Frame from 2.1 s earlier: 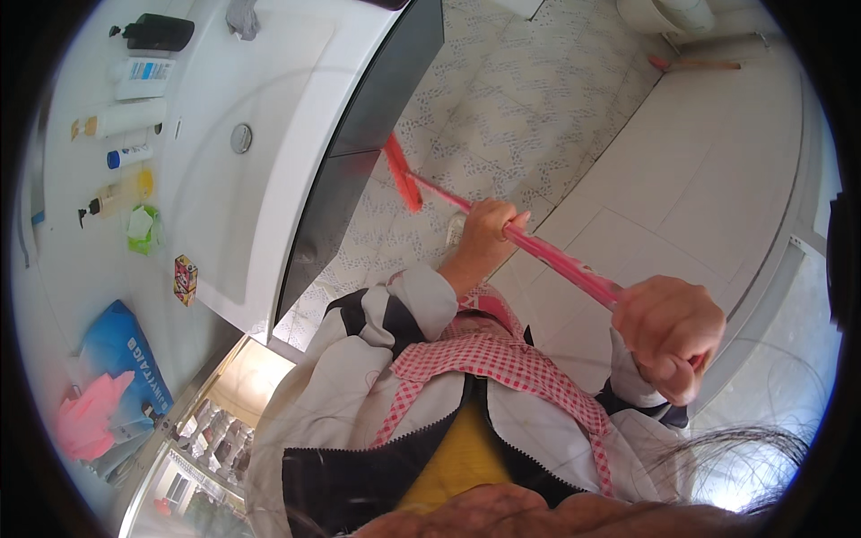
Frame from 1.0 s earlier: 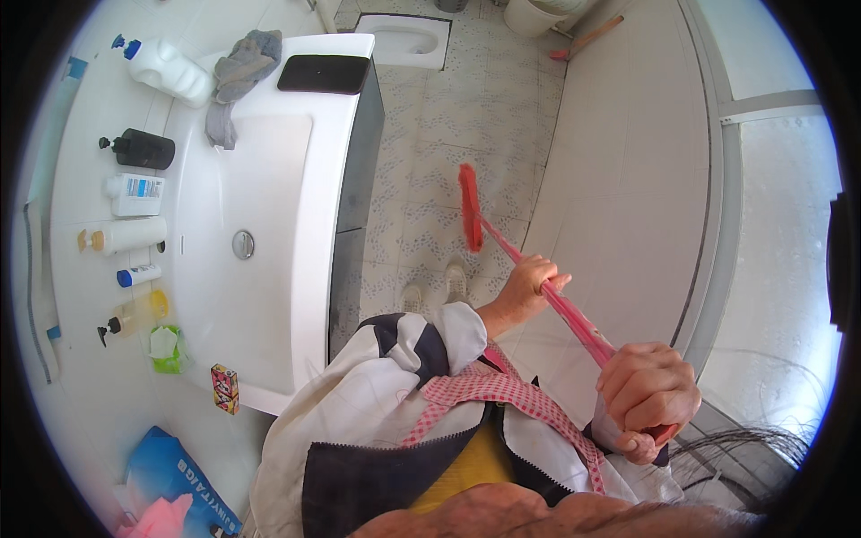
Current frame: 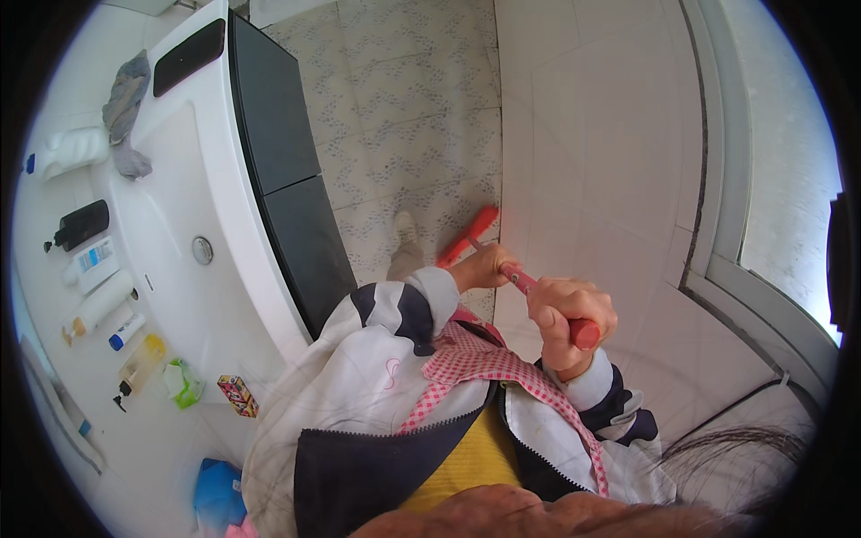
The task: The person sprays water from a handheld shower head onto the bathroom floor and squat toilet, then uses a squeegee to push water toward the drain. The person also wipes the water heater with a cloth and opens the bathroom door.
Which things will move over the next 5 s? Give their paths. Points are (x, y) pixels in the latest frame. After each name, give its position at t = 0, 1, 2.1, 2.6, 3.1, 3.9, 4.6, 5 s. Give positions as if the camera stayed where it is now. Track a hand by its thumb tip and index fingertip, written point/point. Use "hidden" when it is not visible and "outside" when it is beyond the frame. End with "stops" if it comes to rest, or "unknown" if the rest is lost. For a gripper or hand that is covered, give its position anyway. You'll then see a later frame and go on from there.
red broom with pink handle: (509, 270) (580, 93) outside outside outside outside outside outside
left hand: (517, 274)/(508, 272) (579, 120)/(567, 119) outside outside outside outside outside outside
right hand: (538, 308)/(551, 318) (730, 110)/(730, 144) unknown

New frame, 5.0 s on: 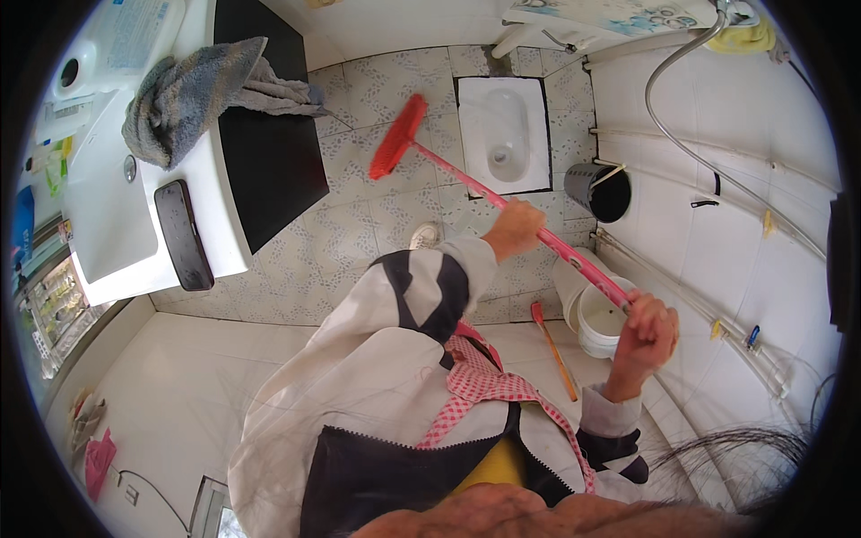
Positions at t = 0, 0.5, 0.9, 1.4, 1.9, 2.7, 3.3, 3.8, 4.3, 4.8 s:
red broom with pink handle: (527, 223) (570, 279) (501, 268) (661, 256) (605, 280) (603, 222) (629, 203) (613, 202) (670, 252) (674, 240)
left hand: (535, 234)/(531, 233) (571, 287)/(568, 283) (489, 259)/(483, 262) (646, 243)/(642, 245) (581, 272)/(579, 273) (580, 217)/(576, 218) (608, 212)/(605, 208) (591, 213)/(587, 210) (647, 267)/(645, 262) (646, 249)/(640, 245)
right hand: (660, 312)/(655, 335) (694, 403)/(681, 420) (602, 317)/(602, 330) (737, 327)/(734, 335) (690, 302)/(689, 309) (692, 278)/(687, 291) (734, 288)/(727, 302) (708, 277)/(699, 288) (737, 299)/(730, 318) (751, 320)/(742, 338)

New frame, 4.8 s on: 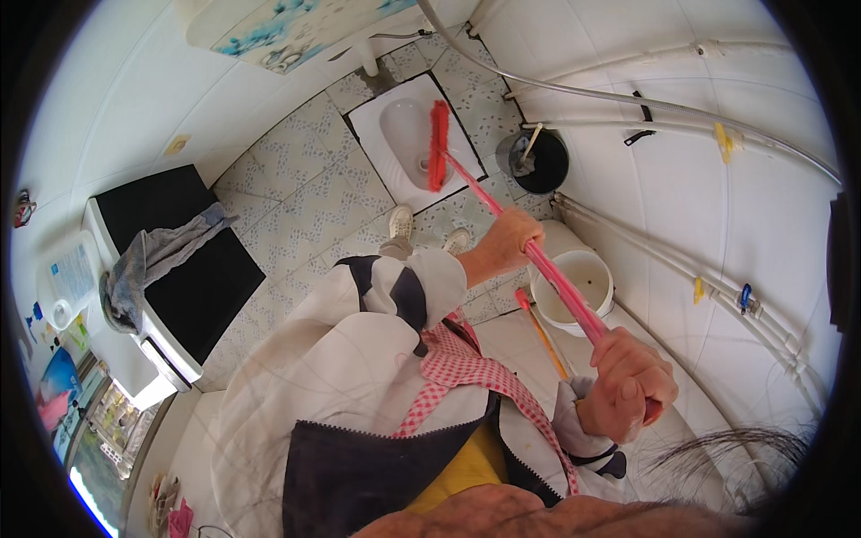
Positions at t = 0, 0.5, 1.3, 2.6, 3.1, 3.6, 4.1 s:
red broom with pink handle: (529, 246) (502, 230) (515, 240) (417, 250) (356, 207) (516, 204) (383, 252)
left hand: (539, 244)/(525, 244) (513, 234)/(499, 231) (520, 238)/(508, 237) (427, 239)/(424, 241) (365, 207)/(360, 211) (528, 221)/(524, 221) (400, 253)/(397, 254)
right hand: (625, 380)/(626, 393) (586, 332)/(591, 349) (558, 360)/(581, 370) (553, 339)/(546, 348) (438, 234)/(437, 243) (674, 295)/(656, 308) (485, 265)/(476, 254)

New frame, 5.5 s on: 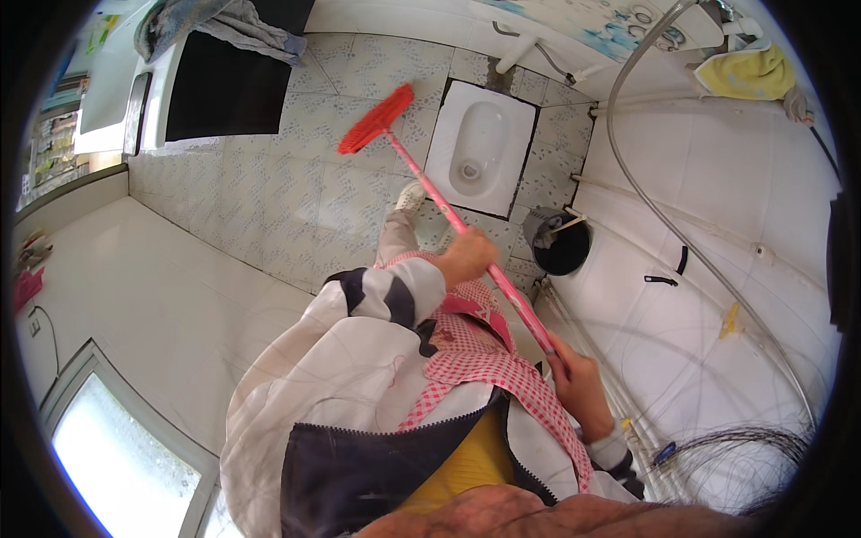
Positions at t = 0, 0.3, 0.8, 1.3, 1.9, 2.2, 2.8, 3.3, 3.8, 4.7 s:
red broom with pink handle: (463, 230) (435, 241) (517, 251) (276, 243) (197, 236) (166, 217) (124, 182) (123, 172) (161, 170) (233, 182)
left hand: (477, 263)/(477, 259) (456, 258)/(453, 255) (565, 286)/(559, 279) (333, 235)/(328, 232) (238, 217)/(236, 216) (199, 202)/(199, 201) (145, 168)/(146, 168) (142, 170)/(139, 164) (158, 182)/(160, 182) (265, 200)/(264, 199)
right hand: (552, 358)/(550, 334) (523, 324)/(518, 301) (653, 368)/(649, 347) (319, 315)/(314, 299) (189, 279)/(193, 263) (149, 234)/(152, 224) (112, 185)/(115, 180) (121, 178)/(121, 172) (88, 223)/(97, 201) (209, 252)/(212, 230)

